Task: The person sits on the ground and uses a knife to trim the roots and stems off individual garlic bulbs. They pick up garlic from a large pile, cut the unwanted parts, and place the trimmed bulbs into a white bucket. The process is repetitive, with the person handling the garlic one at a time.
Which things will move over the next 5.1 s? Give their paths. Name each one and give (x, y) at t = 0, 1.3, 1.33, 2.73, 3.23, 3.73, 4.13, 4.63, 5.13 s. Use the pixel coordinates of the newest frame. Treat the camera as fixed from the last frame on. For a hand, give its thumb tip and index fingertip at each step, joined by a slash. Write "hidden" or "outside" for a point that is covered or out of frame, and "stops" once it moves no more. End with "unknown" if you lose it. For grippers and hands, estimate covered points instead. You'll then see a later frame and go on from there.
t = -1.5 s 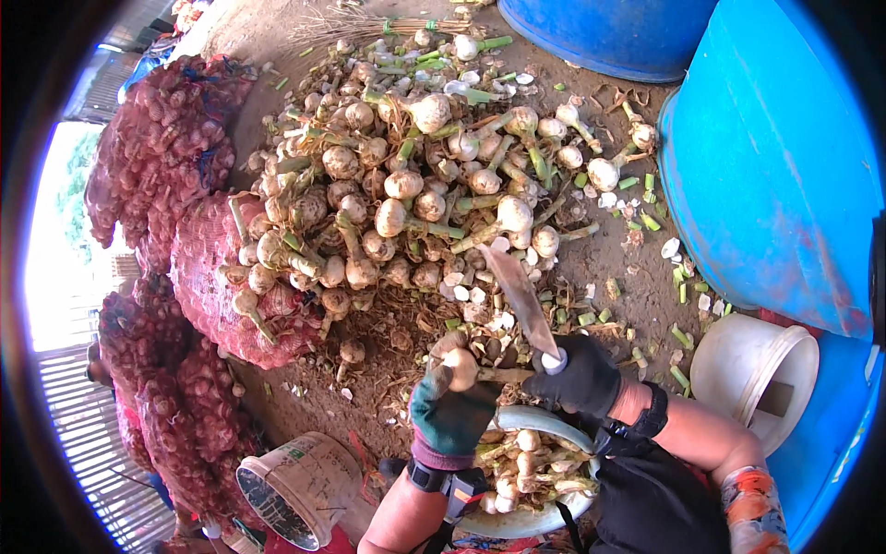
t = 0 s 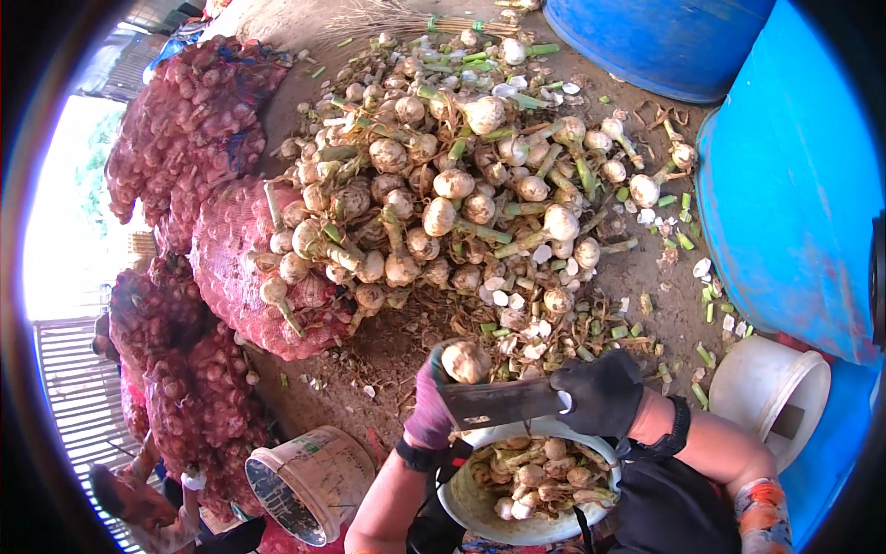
broad steel knife: (501, 403) (560, 309) (559, 305) (486, 410) (510, 430) (535, 333) (592, 297) (570, 321) (590, 314)
garlic bulb with stem: (465, 361) (500, 406) (500, 406) hidden hidden hidden hidden hidden hidden
garlic bulb with stem: (273, 291) (273, 291) (273, 291) (468, 375) (503, 408) (496, 376) (501, 385) (540, 472) hidden
left hand: (483, 379)/(465, 342) (491, 393)/(511, 379) (496, 396)/(511, 384) (489, 407)/(473, 356) (537, 457)/(538, 407) (468, 393)/(515, 347) (519, 384)/(516, 364) (477, 316)/(464, 305) (480, 285)/(463, 279)
right hand: (556, 408)/(562, 395) (573, 386)/(579, 366) (574, 382)/(581, 361) (543, 412)/(545, 400) (562, 413)/(559, 406) (550, 421)/(552, 403) (583, 371)/(591, 364) (590, 381)/(596, 371) (601, 376)/(608, 367)

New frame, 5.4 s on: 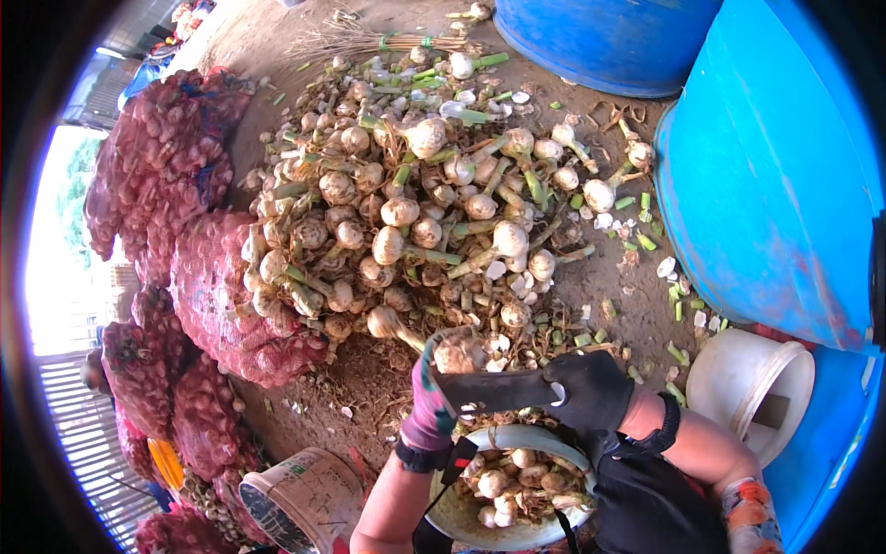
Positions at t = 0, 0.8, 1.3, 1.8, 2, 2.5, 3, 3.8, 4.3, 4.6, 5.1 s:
broad steel knife: (498, 391) (541, 368) (515, 435) (508, 426) (517, 355) (540, 359) (514, 384) (549, 352) (513, 364) (521, 335) (526, 354)
garlic bulb with stem: (458, 355) (504, 407) (515, 414) (461, 363) (477, 385) hidden hidden hidden hidden hidden hidden
garlic bulb with stem: (383, 323) (383, 323) (383, 323) (383, 323) (383, 323) (383, 323) (435, 338) (593, 463) (469, 381) (488, 407) hidden
left hand: (460, 356)/(459, 330) (531, 443)/(521, 392) (531, 444)/(531, 413) (416, 360)/(454, 333) (445, 380)/(469, 365) (447, 409)/(436, 384) (444, 348)/(432, 328) (533, 508)/(565, 435) (408, 372)/(450, 345) (453, 392)/(463, 367) (413, 320)/(394, 292)
right hand: (544, 402)/(550, 390) (572, 390)/(575, 383) (557, 419)/(558, 410) (556, 432)/(559, 423) (551, 400)/(559, 393) (566, 401)/(570, 385) (548, 404)/(556, 386) (585, 366)/(588, 359) (547, 402)/(557, 393) (541, 394)/(551, 383) (559, 395)/(565, 384)

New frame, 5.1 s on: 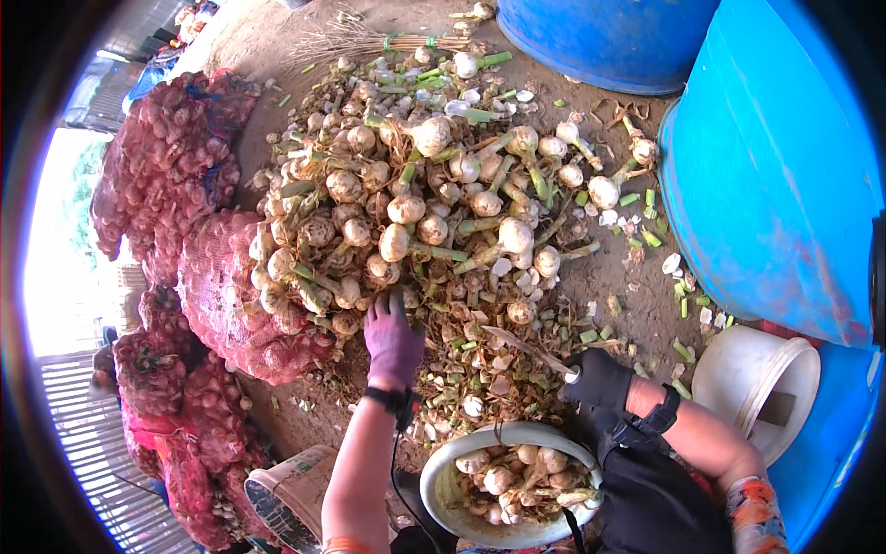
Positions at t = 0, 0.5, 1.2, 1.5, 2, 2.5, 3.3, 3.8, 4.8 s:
broad steel knife: (530, 350) (502, 382) (543, 357) (500, 429) (522, 397) (539, 371) (469, 436) (490, 424) (507, 351)
garlic bulb with stem: (403, 295) (453, 339) (513, 411) (437, 347) (453, 392) hidden hidden hidden hidden
garlic bulb with stem: hidden (342, 350) (342, 350) (342, 350) (342, 350) (338, 352) (466, 399) (483, 416) (470, 394)
left hand: (417, 318)/(398, 290) (471, 350)/(454, 320) (538, 442)/(528, 384) (398, 343)/(442, 323) (449, 408)/(472, 385) (355, 353)/(332, 349) (485, 416)/(469, 378) (506, 461)/(508, 426) (458, 387)/(467, 378)
right hand: (563, 392)/(569, 380) (554, 391)/(557, 383) (580, 373)/(583, 367) (547, 435)/(555, 427) (547, 404)/(553, 392) (558, 399)/(562, 387) (530, 417)/(529, 407) (542, 409)/(540, 401) (534, 392)/(545, 384)

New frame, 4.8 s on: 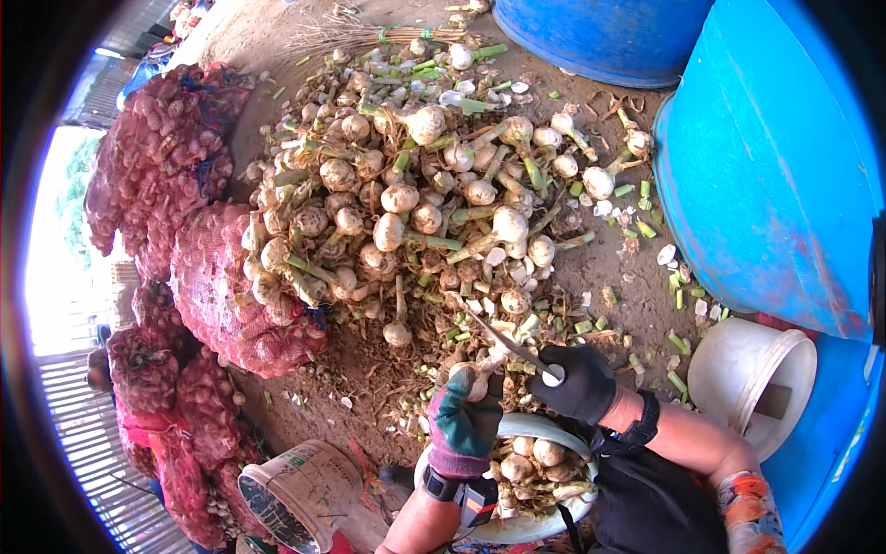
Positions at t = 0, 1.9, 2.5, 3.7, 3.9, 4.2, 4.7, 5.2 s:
broad steel knife: (504, 339) (544, 347) (559, 305) (561, 319) (560, 318) (555, 317) (510, 363) (495, 412)
garlic bulb with stem: (397, 334) (524, 415) (489, 403) hidden hidden hidden hidden hidden
small garlic bulb with stem: hidden hidden hidden hidden (458, 304) (459, 304) (471, 330) (505, 377)
left hand: (454, 376)/(464, 367) (535, 481)/(551, 416) (463, 376)/(498, 362) (494, 340)/(494, 304) (475, 372)/(474, 343) (474, 312)/(445, 297) (485, 337)/(479, 315) (520, 392)/(514, 369)
right hand: (532, 382)/(543, 373) (576, 364)/(580, 357) (559, 388)/(568, 374) (583, 366)/(587, 358) (584, 363)/(589, 360) (581, 361)/(585, 360) (560, 376)/(567, 367) (555, 399)/(559, 387)

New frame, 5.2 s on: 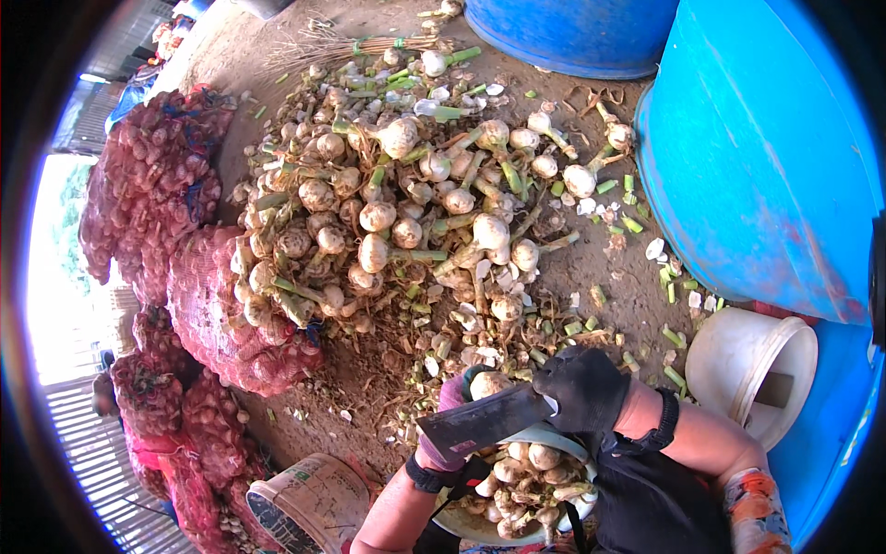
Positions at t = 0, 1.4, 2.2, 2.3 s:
broad steel knife: (485, 421) (535, 330) (507, 352) (503, 358)
small garlic bulb with stem: (490, 386) (508, 469) hidden hidden
large white garlic bulb with stem: (491, 231) (491, 231) (509, 311) (510, 320)
left hand: (506, 401)/(500, 377) (479, 433)/(478, 385) (515, 350)/(504, 297) (518, 353)/(508, 302)
right hand: (544, 405)/(548, 392) (560, 383)/(563, 370) (569, 357)/(567, 347) (568, 361)/(569, 351)

